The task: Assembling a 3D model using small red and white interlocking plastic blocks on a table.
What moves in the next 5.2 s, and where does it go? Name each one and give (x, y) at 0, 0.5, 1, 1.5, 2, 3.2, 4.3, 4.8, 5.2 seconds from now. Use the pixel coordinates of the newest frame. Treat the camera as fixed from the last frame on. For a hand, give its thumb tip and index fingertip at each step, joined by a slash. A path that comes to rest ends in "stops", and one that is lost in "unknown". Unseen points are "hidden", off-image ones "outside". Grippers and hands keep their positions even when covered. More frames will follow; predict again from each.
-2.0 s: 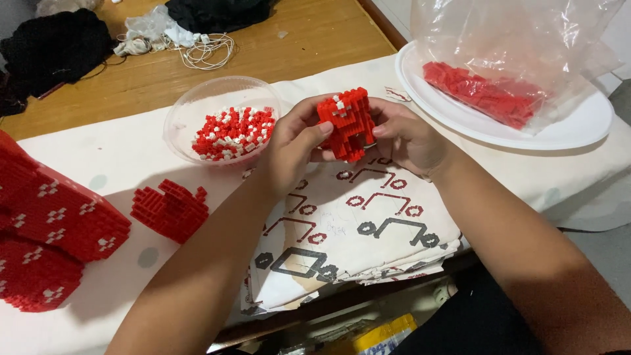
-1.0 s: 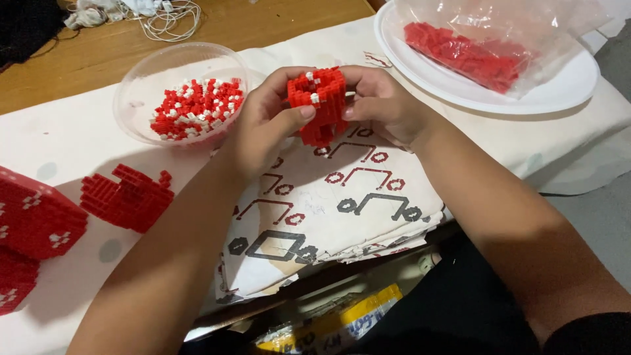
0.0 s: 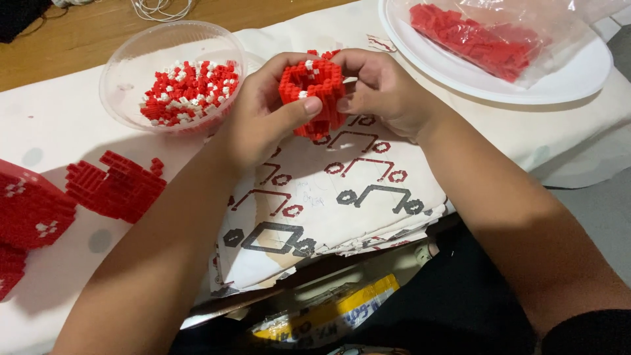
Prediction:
hollow red and white block assembly: (314, 96) (323, 95) (332, 109) (323, 97) (345, 118) (343, 107) (312, 73) (303, 77) (304, 76)
left hand: (313, 108)/(322, 68) (334, 143)/(337, 59) (336, 150)/(343, 69) (333, 139)/(314, 69) (322, 108)/(351, 97) (344, 139)/(343, 72) (336, 107)/(307, 41) (334, 104)/(306, 50) (325, 98)/(300, 53)
right hand: (341, 107)/(328, 81) (358, 112)/(328, 66) (361, 114)/(334, 68) (354, 110)/(334, 56) (386, 126)/(386, 76) (453, 124)/(434, 114) (417, 151)/(412, 164) (445, 137)/(428, 155) (482, 112)/(463, 139)

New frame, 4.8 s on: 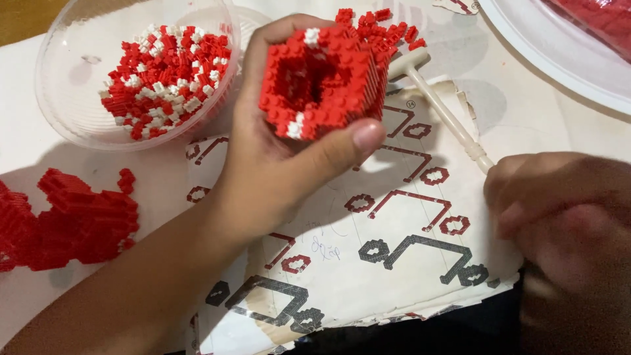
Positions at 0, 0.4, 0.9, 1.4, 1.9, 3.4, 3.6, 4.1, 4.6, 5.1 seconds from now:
hollow red and white block assembly: (322, 83) (326, 75) (346, 87) (352, 104) (343, 84) (342, 91) (333, 86) (340, 95) (355, 111) (369, 119)
left hand: (373, 130)/(331, 32) (360, 114)/(323, 33) (377, 132)/(355, 54) (392, 159)/(366, 36) (378, 146)/(360, 26) (370, 143)/(345, 40) (369, 133)/(335, 33) (364, 141)/(341, 36) (377, 159)/(364, 53) (374, 170)/(381, 62)
right hand: (568, 202)/(524, 215) outside/(601, 204) outside/(591, 196) outside/(588, 201) (620, 181)/(565, 204) (530, 194)/(504, 225) (537, 192)/(509, 225) (537, 202)/(508, 223) (526, 199)/(501, 221) (520, 199)/(499, 213)

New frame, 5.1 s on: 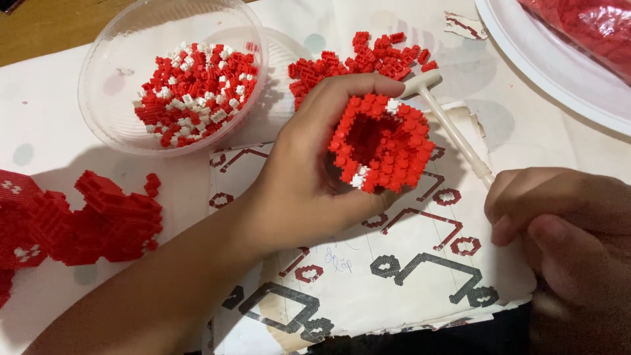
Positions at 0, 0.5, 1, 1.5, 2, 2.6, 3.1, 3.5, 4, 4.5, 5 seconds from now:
hollow red and white block assembly: (382, 143) (340, 106) (328, 85) (343, 102) (352, 118) (347, 114) (345, 116) (358, 110) (384, 124) (407, 153) (342, 79)
left hand: (385, 190)/(394, 90) (378, 147)/(355, 55) (362, 129)/(340, 42) (363, 159)/(353, 44) (347, 141)/(365, 72) (350, 142)/(355, 63) (360, 126)/(366, 75) (373, 164)/(354, 61) (412, 162)/(361, 61) (410, 160)/(390, 104) (369, 131)/(328, 38)
right hand: (530, 222)/(509, 234) (357, 127)/(338, 72) (358, 111)/(338, 75) (380, 140)/(343, 82) (381, 122)/(357, 86) (384, 91)/(357, 72) (367, 104)/(341, 77) (396, 146)/(360, 74) outside (527, 0)/outside (481, 29)/outside

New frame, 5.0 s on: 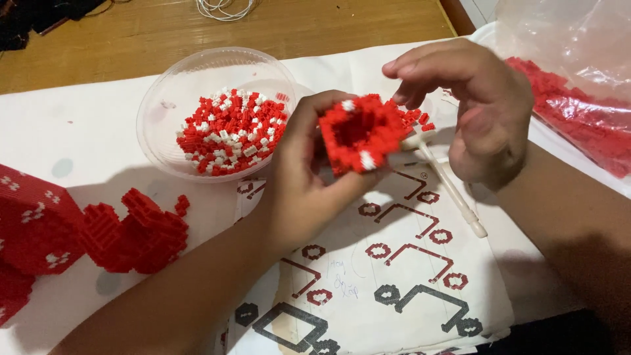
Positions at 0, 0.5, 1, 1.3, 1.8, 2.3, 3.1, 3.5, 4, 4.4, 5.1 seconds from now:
hollow red and white block assembly: (362, 133) (360, 142) (379, 150) (377, 148) (367, 145) (362, 153) (364, 156) (367, 161) (392, 159) (378, 163) (397, 172)
hollow red block assembly with white stripe: (134, 233) (134, 233) (134, 233) (134, 233) (134, 233) (134, 233) (134, 233) (134, 233) (134, 233) (134, 233) (153, 246)
left hand: (379, 173)/(355, 104) (375, 183)/(367, 119) (383, 207)/(373, 114) (385, 200)/(376, 110) (380, 179)/(377, 118) (376, 168)/(379, 117) (369, 166)/(380, 128) (376, 184)/(381, 141) (337, 212)/(354, 160) (135, 272)/(54, 227) (79, 268)/(140, 211)
right hand: (465, 115)/(411, 74) (399, 156)/(388, 112) (428, 161)/(410, 118) (422, 158)/(408, 118) (397, 164)/(381, 136) (391, 150)/(375, 134) (390, 150)/(371, 131) (399, 167)/(382, 144) (415, 195)/(387, 114) (393, 184)/(362, 119) (433, 205)/(362, 133)

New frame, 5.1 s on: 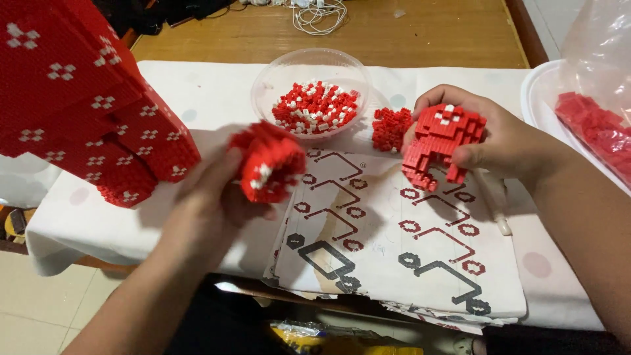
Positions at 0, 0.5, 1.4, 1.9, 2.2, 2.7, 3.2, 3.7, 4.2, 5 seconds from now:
hollow red and white block assembly: (443, 145) (475, 103) (458, 111) (439, 114) (455, 106) (460, 126) (451, 133) (450, 118) (450, 117) (456, 111)
hollow red block assembly with white stripe: (267, 163) (366, 117) (382, 134) (378, 140) (384, 143) (390, 144) (383, 146) (381, 140) (379, 143) (379, 145)
left hand: (240, 153)/(269, 136) (350, 98)/(392, 146) (349, 90)/(403, 123) (348, 93)/(395, 123) (355, 101)/(403, 132) (372, 130)/(406, 122) (372, 130)/(398, 117) (365, 126)/(391, 114) (369, 127)/(397, 113) (372, 129)/(393, 117)
right hand: (465, 164)/(421, 118) (524, 48)/(444, 75) (490, 61)/(437, 89) (471, 83)/(435, 85) (489, 106)/(439, 84) (491, 144)/(441, 104) (475, 154)/(432, 112) (489, 132)/(439, 98) (465, 75)/(432, 99) (474, 77)/(442, 88)

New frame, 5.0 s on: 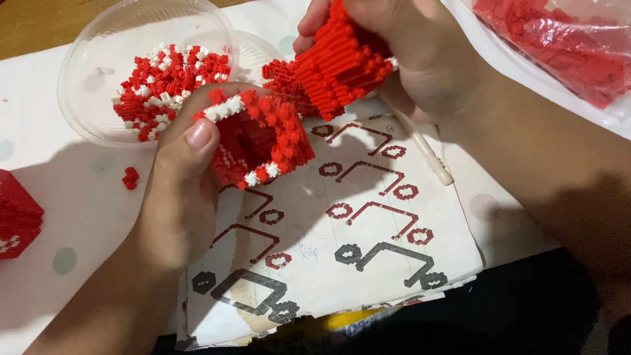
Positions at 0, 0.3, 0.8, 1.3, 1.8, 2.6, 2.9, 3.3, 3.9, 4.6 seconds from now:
hollow red and white block assembly: (345, 61) (366, 49) (362, 50) (355, 85) (349, 93) (346, 114) (351, 111) (348, 117) (347, 127) (354, 131)
left hand: (206, 133)/(262, 90) (210, 133)/(265, 92) (218, 127)/(271, 91) (214, 128)/(265, 104) (213, 128)/(264, 100) (208, 123)/(271, 94) (208, 121)/(276, 104) (208, 121)/(275, 101) (210, 119)/(278, 104) (211, 117)/(280, 107)
right hand: outside/(318, 25) outside/(337, 13) (391, 2)/outside (379, 57)/(328, 54) (381, 67)/(324, 63) (400, 82)/(320, 80) (400, 75)/(322, 82) (388, 83)/(319, 88) (423, 103)/(331, 92) (412, 119)/(358, 91)

